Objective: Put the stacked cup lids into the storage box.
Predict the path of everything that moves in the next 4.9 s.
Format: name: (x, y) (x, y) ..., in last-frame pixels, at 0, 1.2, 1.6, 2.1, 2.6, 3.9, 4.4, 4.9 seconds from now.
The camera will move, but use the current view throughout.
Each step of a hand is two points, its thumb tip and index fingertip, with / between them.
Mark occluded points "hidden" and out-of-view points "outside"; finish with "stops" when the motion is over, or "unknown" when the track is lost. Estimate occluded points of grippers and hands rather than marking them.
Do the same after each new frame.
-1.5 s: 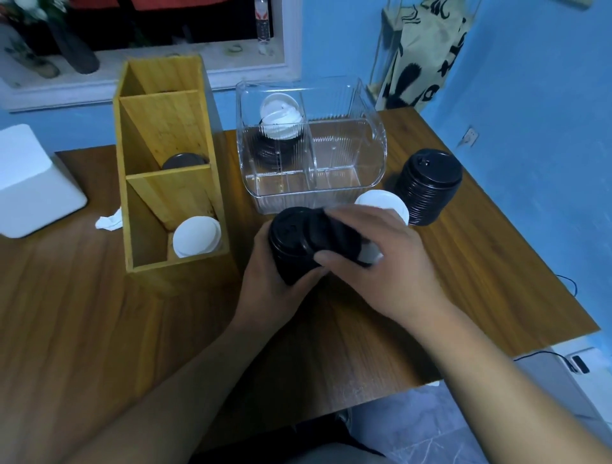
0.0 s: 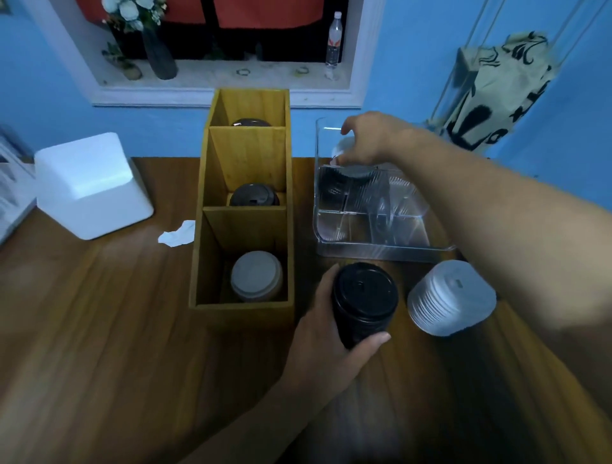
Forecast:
white cup lid: (344, 151) (365, 165) (339, 160) (336, 131) (444, 263) (363, 436) (350, 444) (381, 450)
black cup lid: hidden hidden (363, 167) (368, 151) (483, 310) hidden hidden hidden
right hand: (332, 163)/(346, 131) (327, 172)/(343, 149) (345, 174)/(349, 157) (361, 146)/(342, 119) (465, 297)/(445, 247) outside/(369, 396) outside/(352, 400) outside/(356, 394)

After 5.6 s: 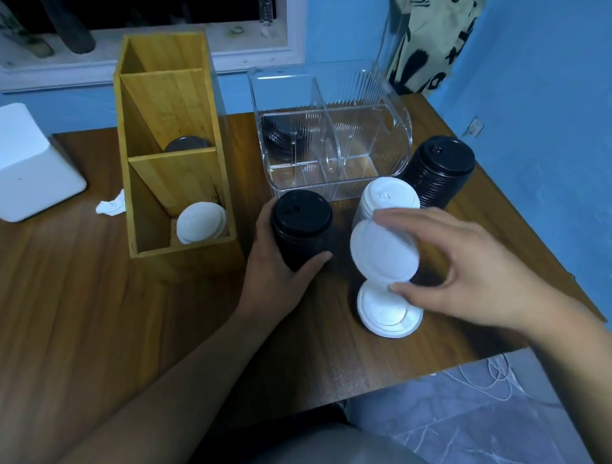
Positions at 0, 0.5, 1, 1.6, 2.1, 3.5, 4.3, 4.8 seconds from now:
white cup lid: (384, 251) (393, 194) (387, 197) (395, 198) (395, 198) (395, 198) hidden hidden
white cup lid: (390, 308) (390, 308) (390, 308) (392, 301) (463, 258) (442, 196) (393, 201) (394, 201)
right hand: (392, 289)/(379, 218) (394, 225)/(380, 170) (378, 215)/(376, 183) (375, 338)/(389, 273) (454, 286)/(459, 236) (432, 215)/(438, 169) (398, 214)/(386, 184) (440, 310)/(432, 288)

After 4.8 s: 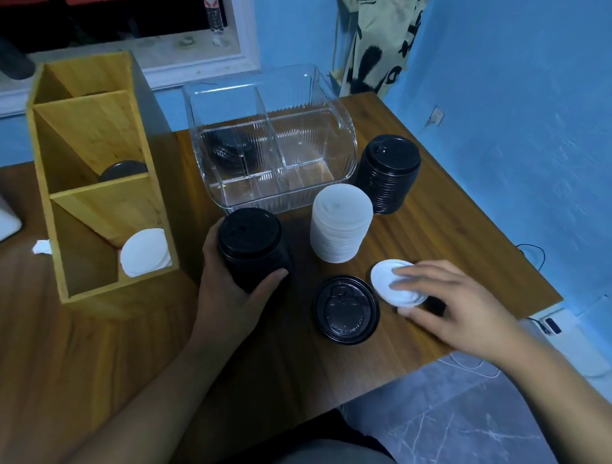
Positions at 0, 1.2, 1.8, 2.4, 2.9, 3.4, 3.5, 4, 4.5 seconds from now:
white cup lid: (398, 282) (404, 258) (347, 197) (343, 207) stops
black cup lid: (345, 309) (345, 309) (345, 309) (345, 309) (369, 285) (407, 258) (404, 259) (414, 221) (394, 148)
right hand: (401, 312)/(392, 289) (395, 284)/(400, 230) (335, 216)/(337, 177) (349, 234)/(347, 194) (378, 297)/(375, 290) (443, 245)/(434, 243) (431, 248)/(435, 238) (400, 238)/(411, 199) (376, 162)/(387, 129)

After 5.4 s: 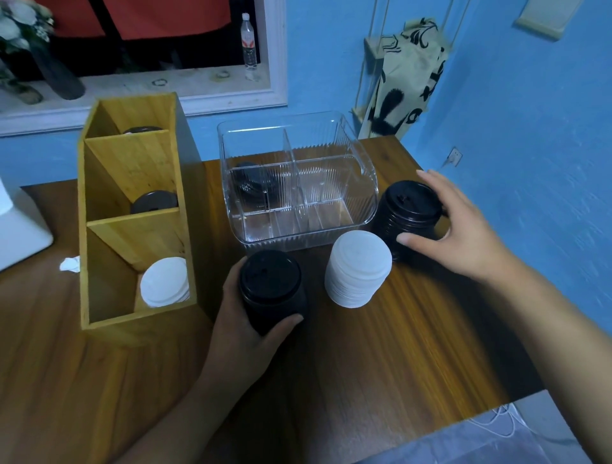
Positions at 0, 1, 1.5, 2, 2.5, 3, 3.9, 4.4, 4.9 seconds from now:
black cup lid: hidden hidden hidden (254, 144) (356, 192) (370, 347) (442, 321) (442, 264) (444, 273)
black cup lid: hidden hidden hidden hidden hidden hidden (422, 323) (446, 333) (446, 333)
left hand: (300, 323)/(254, 258) (299, 320)/(242, 252) (299, 322)/(244, 252) (300, 320)/(245, 254) (298, 320)/(249, 257) (299, 322)/(250, 259) (301, 322)/(254, 260) (307, 319)/(260, 263) (324, 328)/(280, 265)
right hand: (400, 238)/(417, 172) (224, 188)/(261, 177) (232, 208)/(258, 180) (240, 162)/(251, 140) (338, 239)/(334, 167) (363, 395)/(342, 313) (426, 358)/(427, 293) (422, 283)/(443, 244) (435, 293)/(440, 250)

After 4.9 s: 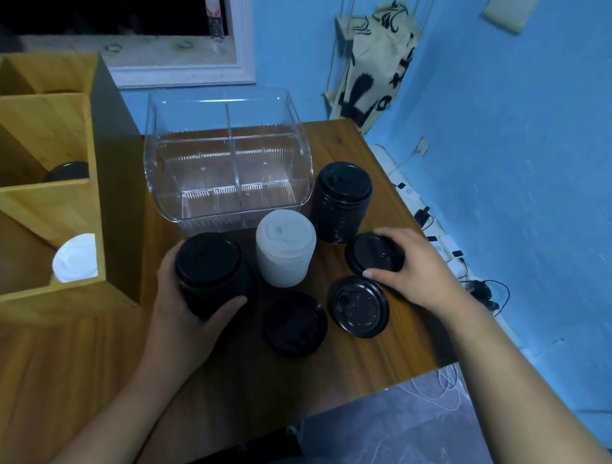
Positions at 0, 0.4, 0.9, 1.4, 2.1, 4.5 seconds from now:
black cup lid: (374, 255) (384, 260) (377, 264) (379, 179) (342, 177) hidden
black cup lid: (359, 306) (359, 306) (359, 306) (359, 306) (359, 306) (338, 178)
right hand: (363, 274)/(374, 232) (384, 266)/(389, 225) (365, 281)/(378, 234) (363, 192)/(382, 155) (326, 201)/(342, 160) (314, 203)/(335, 154)

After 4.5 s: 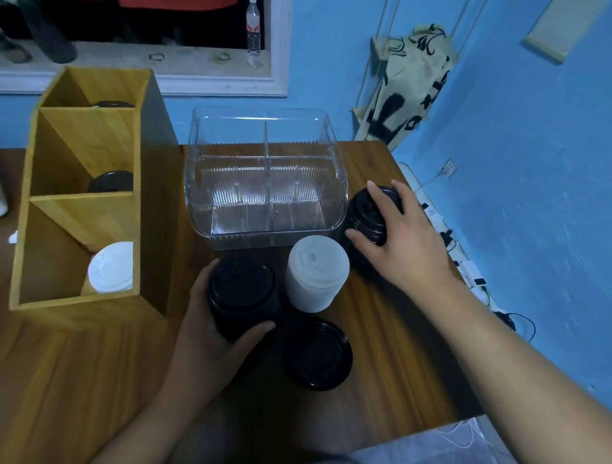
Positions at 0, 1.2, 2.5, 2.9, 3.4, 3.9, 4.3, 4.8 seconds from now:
black cup lid: (318, 354) (401, 309) (390, 200) (378, 208) (386, 204) (386, 204) (386, 204) hidden
black cup lid: hidden (365, 325) (365, 325) (365, 325) (365, 325) (373, 318) (377, 320) (406, 205)
left hand: (271, 332)/(222, 259) (273, 337)/(233, 267) (276, 344)/(232, 274) (275, 345)/(231, 269) (275, 344)/(234, 267) (275, 342)/(230, 265) (276, 332)/(227, 260) (278, 330)/(232, 265)
right hand: (349, 231)/(374, 182) (386, 293)/(394, 284) (371, 205)/(381, 181) (362, 216)/(371, 193) (364, 308)/(394, 273) (352, 340)/(372, 280) (361, 335)/(375, 291) (392, 218)/(403, 185)

